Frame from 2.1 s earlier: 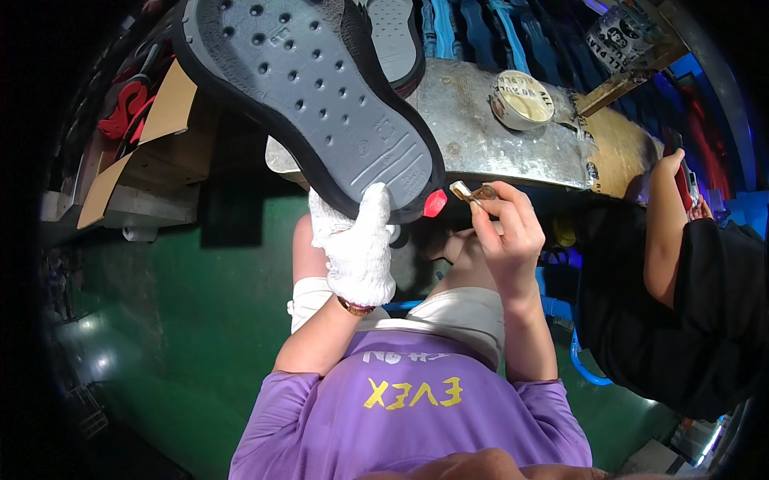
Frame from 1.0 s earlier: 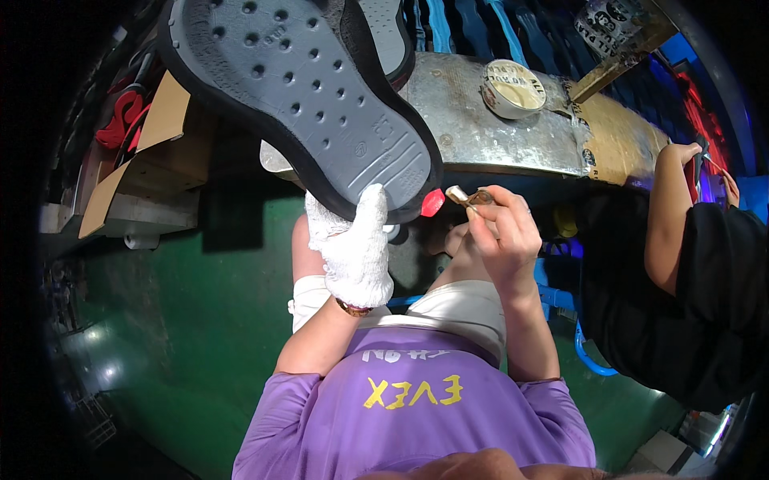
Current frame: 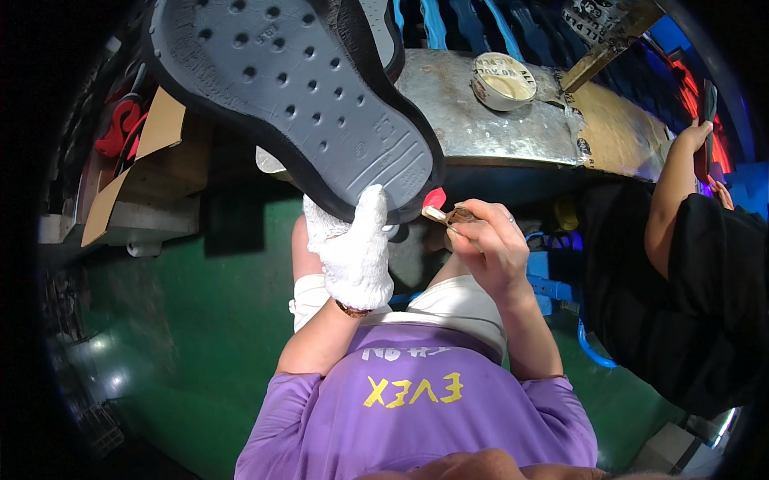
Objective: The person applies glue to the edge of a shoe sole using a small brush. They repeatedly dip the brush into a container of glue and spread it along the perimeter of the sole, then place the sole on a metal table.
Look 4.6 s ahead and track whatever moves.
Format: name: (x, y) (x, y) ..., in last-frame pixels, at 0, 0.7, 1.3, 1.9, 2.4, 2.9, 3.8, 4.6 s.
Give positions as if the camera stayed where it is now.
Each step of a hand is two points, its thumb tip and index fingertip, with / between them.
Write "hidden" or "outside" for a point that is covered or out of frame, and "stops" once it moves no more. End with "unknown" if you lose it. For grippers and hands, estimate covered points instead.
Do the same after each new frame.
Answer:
small glue brush: (448, 216) (462, 226) (464, 231) (465, 234) (514, 82) (505, 83) (466, 164) (449, 177)
grey and black shoe sole with red heel tab: (300, 94) (314, 87) (560, 191) (606, 120) stops
grey and black shoe sole with red heel tab: (382, 26) (382, 26) (382, 26) (382, 26) (368, 100) (374, 107) (284, 79) (282, 97)
left hand: (377, 188)/(337, 161) (390, 195)/(347, 166) (540, 233)/(534, 200) (377, 97)/(378, 68) (329, 204)/(310, 167) (322, 142)/(345, 129) (375, 162)/(342, 139) (373, 180)/(339, 158)
right hand: (451, 234)/(461, 225) (467, 242)/(476, 239) (452, 256)/(464, 234) (473, 237)/(474, 237) (517, 83)/(522, 80) (506, 92)/(513, 91) (476, 171)/(490, 167) (456, 187)/(463, 183)

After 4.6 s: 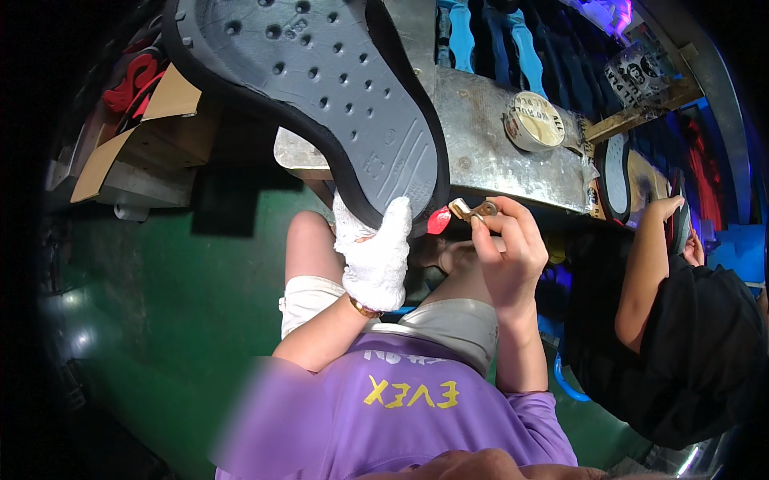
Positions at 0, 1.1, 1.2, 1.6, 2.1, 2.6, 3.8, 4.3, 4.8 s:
small glue brush: (473, 211) (462, 240) (459, 240) (480, 226) (458, 244) (462, 256) hidden hidden (449, 260)
grey and black shoe sole with red heel tab: (327, 94) (334, 92) (333, 92) (335, 93) (343, 94) (346, 91) (521, 199) (638, 174) (638, 182)
left hand: (401, 200)/(368, 170) (404, 204)/(381, 167) (406, 207)/(387, 171) (417, 212)/(387, 176) (408, 213)/(387, 175) (413, 218)/(389, 177) (492, 277)/(492, 240) (645, 209)/(638, 214) (341, 39)/(314, 30)
right hand: (478, 221)/(487, 220) (462, 254)/(478, 250) (460, 252)/(476, 248) (483, 236)/(494, 235) (462, 259)/(474, 256) (464, 271)/(476, 267) (475, 271)/(476, 269) (469, 268)/(468, 267) (465, 260)/(469, 259)

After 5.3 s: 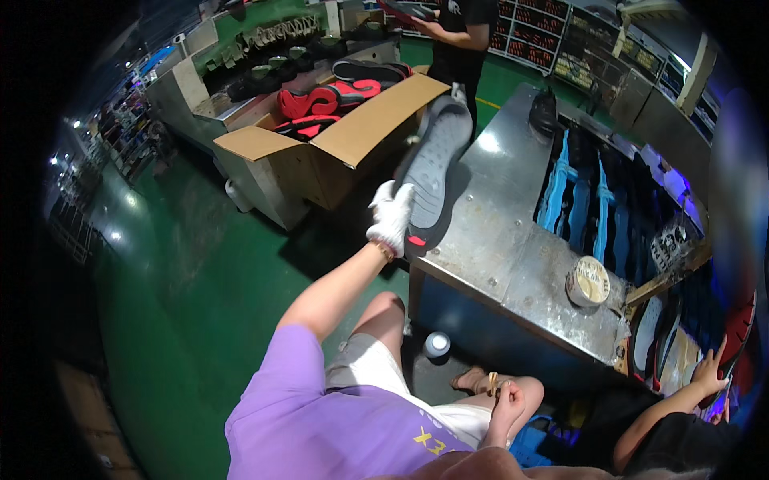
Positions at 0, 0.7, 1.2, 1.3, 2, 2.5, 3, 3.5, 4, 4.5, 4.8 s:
small glue brush: (490, 383) (490, 351) (491, 345) (493, 345) (494, 347) (478, 365) (503, 356) (491, 361) (482, 369) (499, 363) (480, 369)
grey and black shoe sole with red heel tab: (431, 172) (415, 217) (416, 230) (420, 230) (429, 231) (423, 235) (428, 238) stops
left hand: (411, 190)/(397, 182) (448, 309)/(446, 290) (446, 343)/(448, 313) (449, 339)/(449, 317) (446, 341)/(449, 310) (450, 328)/(446, 303) (451, 333)/(448, 305) (454, 332)/(453, 310) (451, 330)/(449, 307) stops
right hand: (505, 384)/(503, 389) (489, 360)/(498, 361) (488, 356)/(496, 355) (490, 356)/(499, 355) (489, 361)/(495, 357) (476, 378)/(485, 375) (500, 367)/(506, 368) (483, 374)/(492, 370) (477, 382)/(488, 380) (492, 376)/(500, 376) (475, 383)/(482, 381)

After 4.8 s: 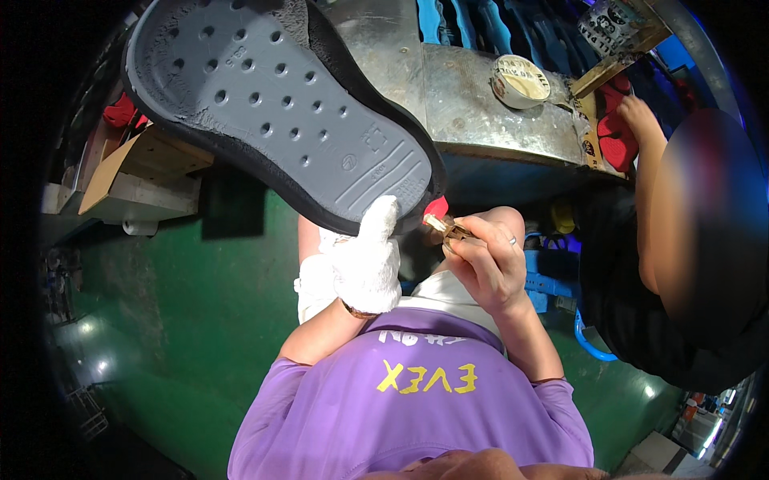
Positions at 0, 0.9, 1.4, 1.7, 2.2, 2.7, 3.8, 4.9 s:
small glue brush: (447, 228) (463, 218) (464, 216) (449, 235) (461, 230) (471, 225) (459, 240) (464, 247)
grey and black shoe sole with red heel tab: (286, 110) (281, 116) (288, 110) (288, 106) (271, 117) (281, 115) (268, 116) (275, 121)
left hand: (388, 208)/(369, 176) (398, 209)/(370, 175) (392, 211)/(379, 184) (390, 211)/(370, 180) (389, 218)/(366, 188) (392, 221)/(363, 188) (387, 226)/(370, 201) (395, 223)/(375, 196)
right hand: (450, 247)/(458, 242) (462, 234)/(473, 230) (462, 235)/(472, 228) (450, 258)/(460, 251) (463, 245)/(474, 241) (467, 244)/(476, 242) (459, 254)/(473, 253) (461, 261)/(474, 261)

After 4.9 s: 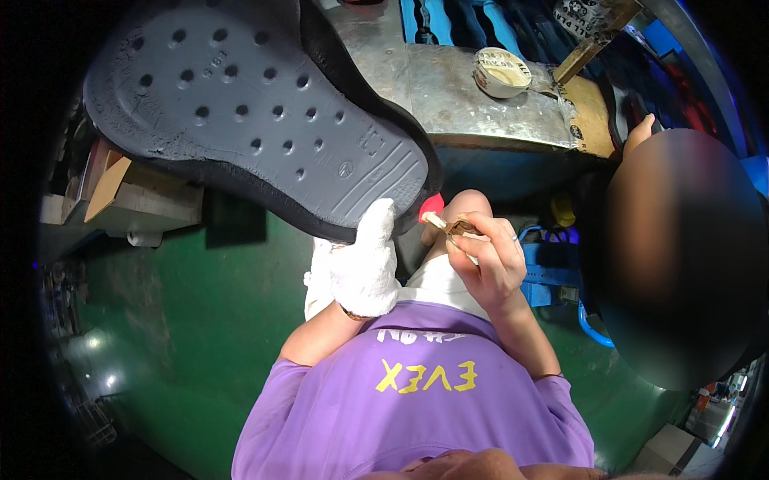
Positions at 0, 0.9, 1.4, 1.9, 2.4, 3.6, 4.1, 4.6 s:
grey and black shoe sole with red heel tab: (269, 120) (274, 113) (267, 119) (269, 119) (453, 136) (592, 116) stops
left hand: (383, 207)/(364, 184) (387, 208)/(363, 180) (379, 208)/(357, 185) (380, 209)/(356, 187) (437, 213)/(433, 192) (326, 51)/(293, 29) (340, 38)/(292, 36) (330, 35)/(291, 28)
right hand: (450, 241)/(462, 239) (447, 248)/(456, 243) (449, 245)/(460, 240) (445, 242)/(455, 235) (466, 236)/(467, 235) (455, 230)/(458, 232) stops

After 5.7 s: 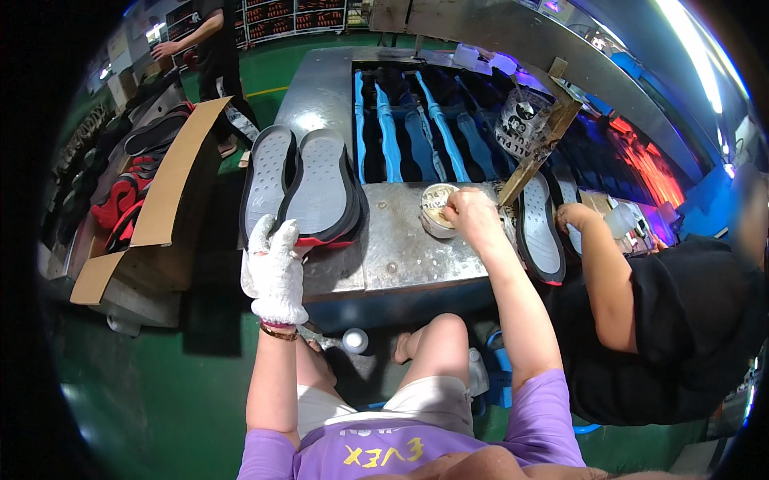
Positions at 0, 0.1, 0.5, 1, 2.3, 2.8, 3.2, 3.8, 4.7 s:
small glue brush: (446, 208) (442, 209) (446, 212) (455, 204) (397, 322) (403, 317) (402, 318) (397, 338) (394, 340)
grey and black shoe sole with red heel tab: (322, 186) (322, 186) (323, 184) (329, 180) (284, 225) (284, 227) (287, 225) (285, 228) (290, 232)
left hand: (288, 228)/(275, 215) (286, 228)/(273, 214) (286, 208)/(287, 203) (301, 205)/(299, 206) (353, 317)/(304, 295) (356, 319)/(318, 296) (360, 319)/(321, 294) (359, 326)/(316, 298) (354, 328)/(311, 300)
right hand: (445, 209)/(452, 207) (442, 211)/(449, 210) (446, 214)/(453, 214) (453, 207)/(461, 204) (398, 333)/(403, 332) (406, 329)/(413, 326) (405, 330)/(409, 331) (399, 352)/(405, 347) (398, 355)/(403, 350)

